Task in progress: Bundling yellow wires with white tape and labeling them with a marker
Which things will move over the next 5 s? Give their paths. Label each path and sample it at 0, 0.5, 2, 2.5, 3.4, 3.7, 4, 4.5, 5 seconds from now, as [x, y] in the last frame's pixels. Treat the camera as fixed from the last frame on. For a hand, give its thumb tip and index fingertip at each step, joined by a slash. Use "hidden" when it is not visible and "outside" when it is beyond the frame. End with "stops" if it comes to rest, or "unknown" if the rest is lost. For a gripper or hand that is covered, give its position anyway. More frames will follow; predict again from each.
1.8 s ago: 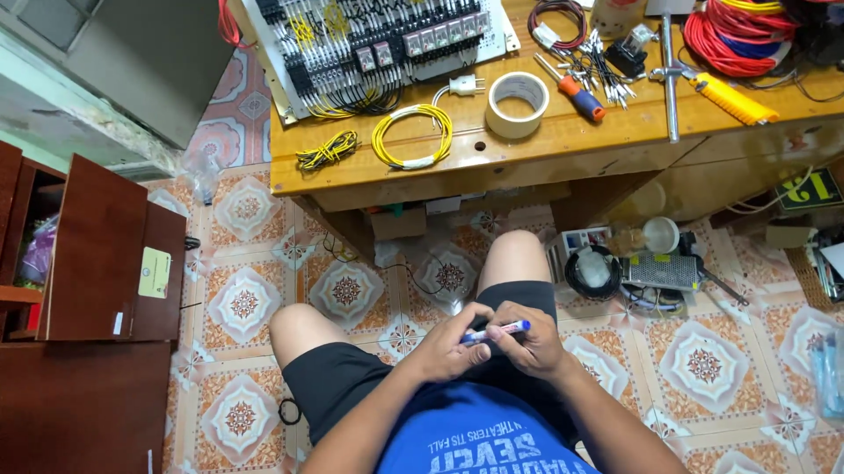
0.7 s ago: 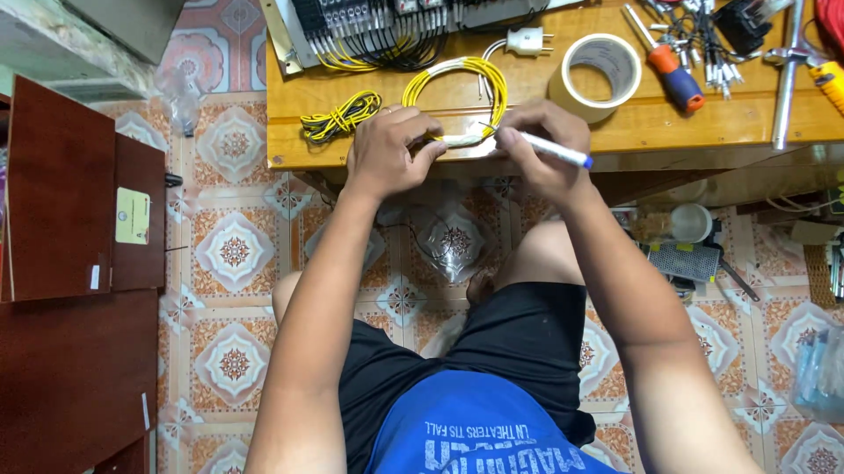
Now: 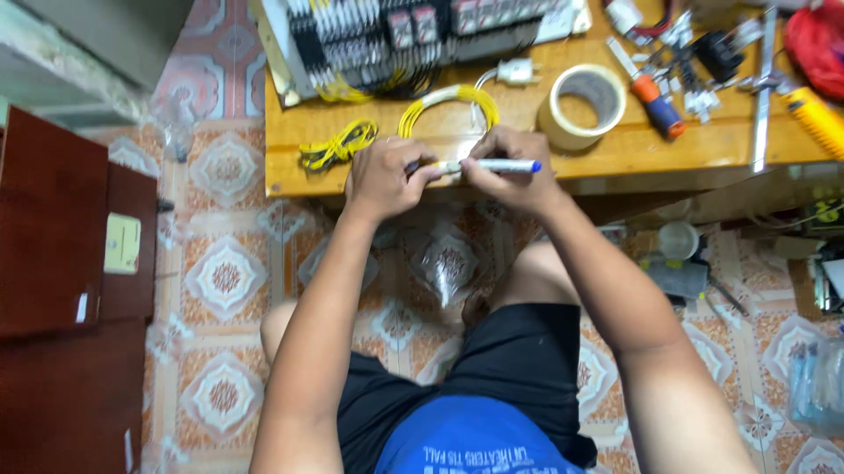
white and blue marker: [496, 166] [497, 167] [503, 168] [501, 171] [511, 167] [506, 171] [507, 171] [515, 162] [461, 175]
right hand: [465, 160]/[474, 157] [467, 161]/[475, 158] [470, 161]/[483, 163] [468, 164]/[481, 165] [475, 158]/[487, 161] [471, 163]/[486, 165] [472, 162]/[484, 165] [476, 150]/[490, 150] [429, 174]/[429, 161]

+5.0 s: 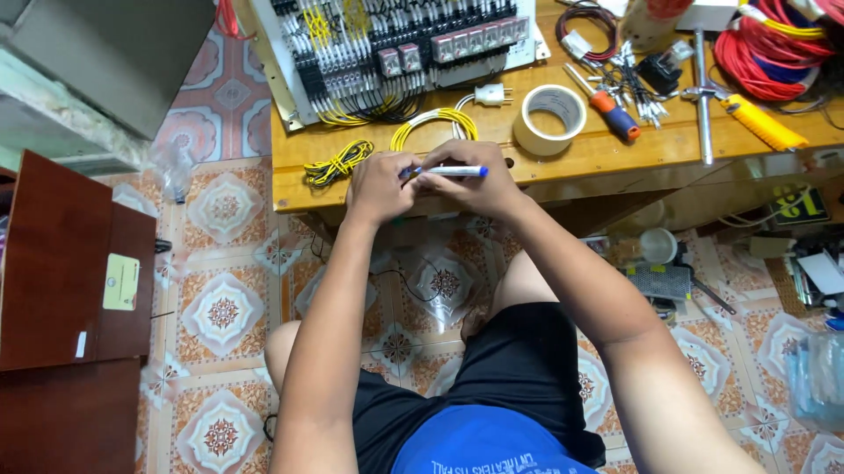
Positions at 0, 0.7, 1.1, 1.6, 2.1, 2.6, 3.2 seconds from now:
yellow wire coil with white tape: [435, 142] [432, 145] [434, 146] [436, 147] [442, 156] [442, 153] [496, 263]
white and blue marker: [450, 171] [432, 164] [427, 162] [431, 171] [518, 162] [507, 139] [507, 139]
left hand: [422, 181]/[421, 170] [424, 183]/[423, 174] [424, 179]/[422, 170] [420, 185]/[423, 174] [430, 191]/[428, 181] [435, 174]/[429, 167] [471, 245]/[464, 230]
right hand: [422, 175]/[421, 163] [428, 170]/[427, 162] [419, 165]/[425, 155] [431, 174]/[432, 166] [533, 176]/[541, 174] [512, 156]/[530, 149] [530, 278]/[521, 257]

